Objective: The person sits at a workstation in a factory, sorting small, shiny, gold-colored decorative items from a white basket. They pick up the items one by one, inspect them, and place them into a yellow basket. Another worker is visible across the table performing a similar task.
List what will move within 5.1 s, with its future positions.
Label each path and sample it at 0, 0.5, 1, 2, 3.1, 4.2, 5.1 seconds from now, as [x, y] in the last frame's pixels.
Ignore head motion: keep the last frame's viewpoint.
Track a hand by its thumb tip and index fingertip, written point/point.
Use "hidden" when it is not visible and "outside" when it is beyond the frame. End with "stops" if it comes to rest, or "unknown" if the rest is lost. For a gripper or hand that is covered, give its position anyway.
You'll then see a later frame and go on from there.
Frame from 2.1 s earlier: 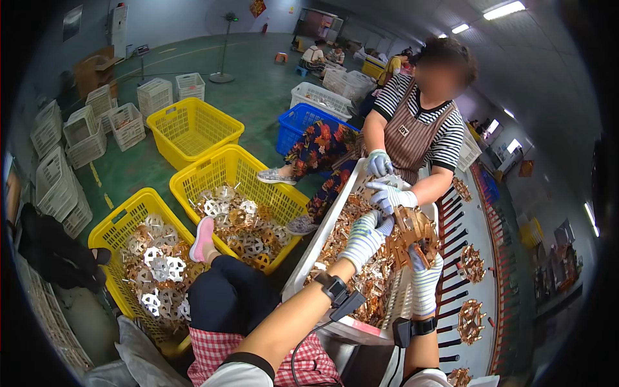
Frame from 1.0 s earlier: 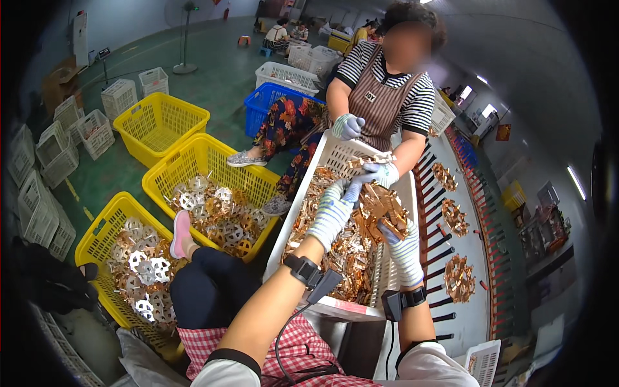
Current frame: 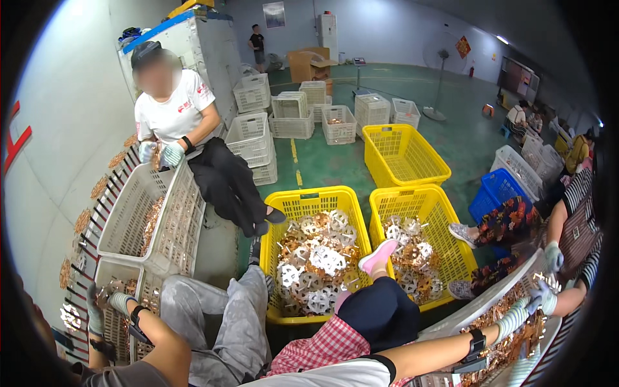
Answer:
left hand: [538, 310]/[539, 311] [535, 310]/[530, 309] [530, 319]/[532, 313] [526, 316]/[522, 301] [533, 303]/[535, 303] [537, 311]/[531, 316] [537, 312]/[530, 319]
right hand: [524, 330]/[530, 321] [519, 347]/[529, 341] [519, 345]/[527, 338] [537, 343]/[539, 336] [530, 336]/[533, 331] [528, 342]/[535, 333] [524, 345]/[532, 337]

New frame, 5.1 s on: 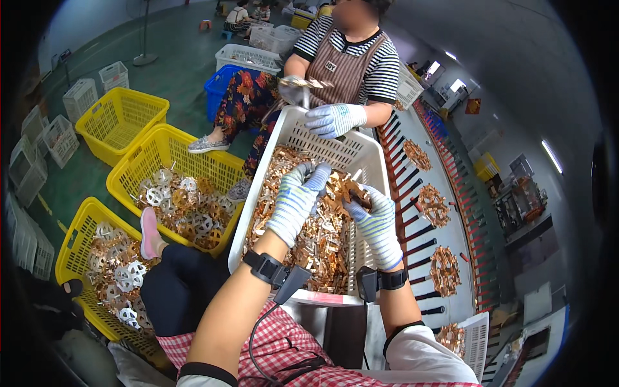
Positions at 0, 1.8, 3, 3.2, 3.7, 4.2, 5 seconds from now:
round copper-gold plate with clips: [346, 193] [310, 242] hidden hidden hidden hidden hidden
round copper-gold plate with clips: [451, 340] [451, 340] [358, 151] [355, 156] [356, 174] [395, 164] [357, 180]
left hand: [327, 165]/[326, 176] [255, 240]/[256, 231] [327, 159]/[319, 148] [317, 155]/[311, 146] [327, 166]/[318, 170] [320, 164]/[323, 175] [317, 159]/[315, 171]
right hand: [349, 201]/[352, 187] [364, 232]/[349, 213] [383, 189]/[362, 160] [384, 180]/[370, 151] [364, 186]/[363, 175] [391, 178]/[398, 165] [362, 191]/[364, 183]

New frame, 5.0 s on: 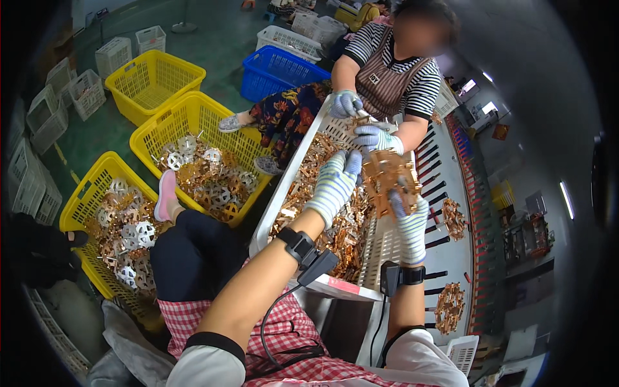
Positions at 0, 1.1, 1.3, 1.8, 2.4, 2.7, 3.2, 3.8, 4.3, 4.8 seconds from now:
round copper-gold plate with clips: [390, 181] [378, 188] [385, 187] [389, 195] [388, 170] [382, 174] [394, 170] [403, 172] [378, 178] [373, 191]
left hand: [361, 154]/[355, 165] [364, 155]/[361, 161] [369, 161]/[364, 158] [364, 167]/[353, 155] [361, 162]/[354, 167] [350, 163]/[341, 167] [360, 161]/[351, 170] [356, 157]/[358, 169] [363, 157]/[363, 166] [359, 159]/[355, 165]
right hand: [396, 192]/[399, 185] [377, 202]/[378, 193] [383, 200]/[384, 191] [401, 199]/[397, 190] [408, 181]/[401, 169] [392, 190]/[389, 175] [400, 188]/[399, 184] [404, 187]/[401, 186] [385, 192]/[384, 196] [377, 202]/[379, 196]

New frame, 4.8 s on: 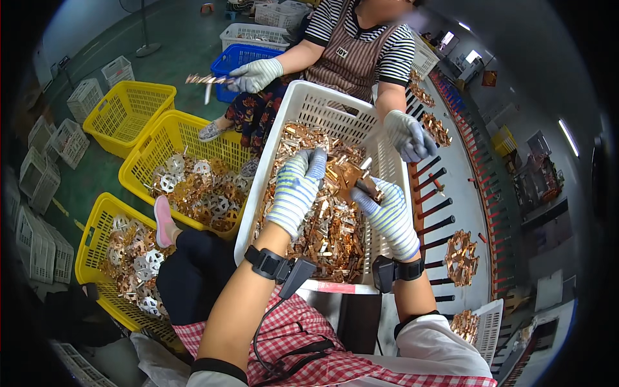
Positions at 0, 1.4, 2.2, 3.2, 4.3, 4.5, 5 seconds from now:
round copper-gold plate with clips: [351, 180] [353, 157] hidden hidden hidden hidden hidden
round copper-gold plate with clips: hidden hidden [468, 314] [383, 145] [364, 169] [361, 175] [394, 154]
left hand: [324, 151]/[324, 157] [307, 172]/[299, 167] [195, 210]/[196, 183] [347, 159]/[349, 150] [331, 139]/[333, 147] [325, 140]/[329, 155] [314, 135]/[322, 148]
right hand: [354, 193]/[357, 185] [398, 165]/[369, 176] [441, 243]/[431, 227] [385, 172]/[376, 156] [369, 187]/[375, 177] [365, 188]/[369, 165] [390, 170]/[397, 153]

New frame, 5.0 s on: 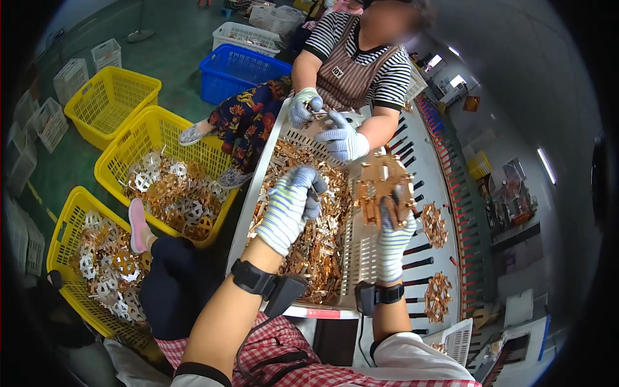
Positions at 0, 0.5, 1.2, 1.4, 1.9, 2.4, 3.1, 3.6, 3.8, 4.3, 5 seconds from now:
round copper-gold plate with clips: [384, 189] [356, 206] [351, 211] [376, 197] [351, 215] [358, 210] [360, 193] [354, 201] [356, 200] [368, 194] [365, 193]
left hand: [313, 168]/[319, 182] [331, 183]/[319, 184] [334, 184]/[325, 187] [332, 177]/[335, 197] [347, 195]/[338, 196] [337, 196]/[322, 175] [330, 183]/[319, 181] [325, 183]/[315, 185] [328, 179]/[323, 186] [329, 179]/[330, 191] [331, 179]/[327, 189]
right hand: [380, 205]/[388, 190] [356, 227]/[361, 206] [347, 225]/[352, 205] [376, 209]/[378, 201] [346, 224]/[350, 199] [375, 214]/[366, 204] [368, 214]/[367, 204] [357, 218]/[360, 202] [357, 215]/[360, 201] [371, 213]/[374, 204] [368, 207]/[365, 208]

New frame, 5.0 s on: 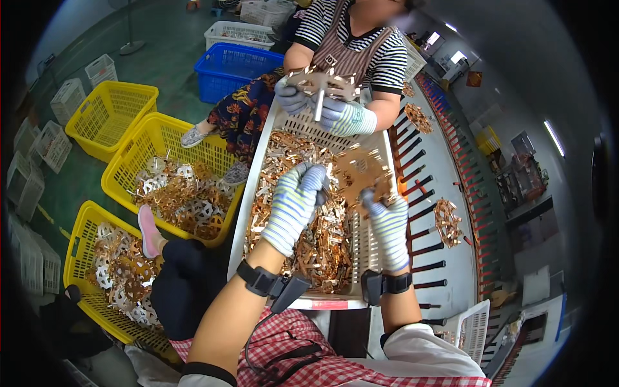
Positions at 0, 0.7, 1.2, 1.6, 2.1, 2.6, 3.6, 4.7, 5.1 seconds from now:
round copper-gold plate with clips: [363, 177] [368, 177] [373, 178] [331, 164] hidden hidden hidden hidden hidden
round copper-gold plate with clips: hidden hidden hidden [471, 320] [471, 320] [490, 249] [353, 180] [345, 189] [356, 188]
left hand: [324, 166]/[321, 176] [338, 178]/[335, 188] [346, 203]/[333, 198] [301, 164]/[291, 154] [120, 272]/[109, 263] [128, 224]/[127, 203] [318, 148]/[316, 152] [322, 151]/[322, 160] [331, 164]/[317, 163]
right hand: [367, 191]/[365, 192] [372, 186]/[369, 183] [377, 187]/[373, 187] [424, 199]/[398, 181] [450, 279]/[435, 265] [468, 264]/[462, 248] [350, 206]/[360, 191] [352, 214]/[359, 192] [361, 213]/[365, 194]

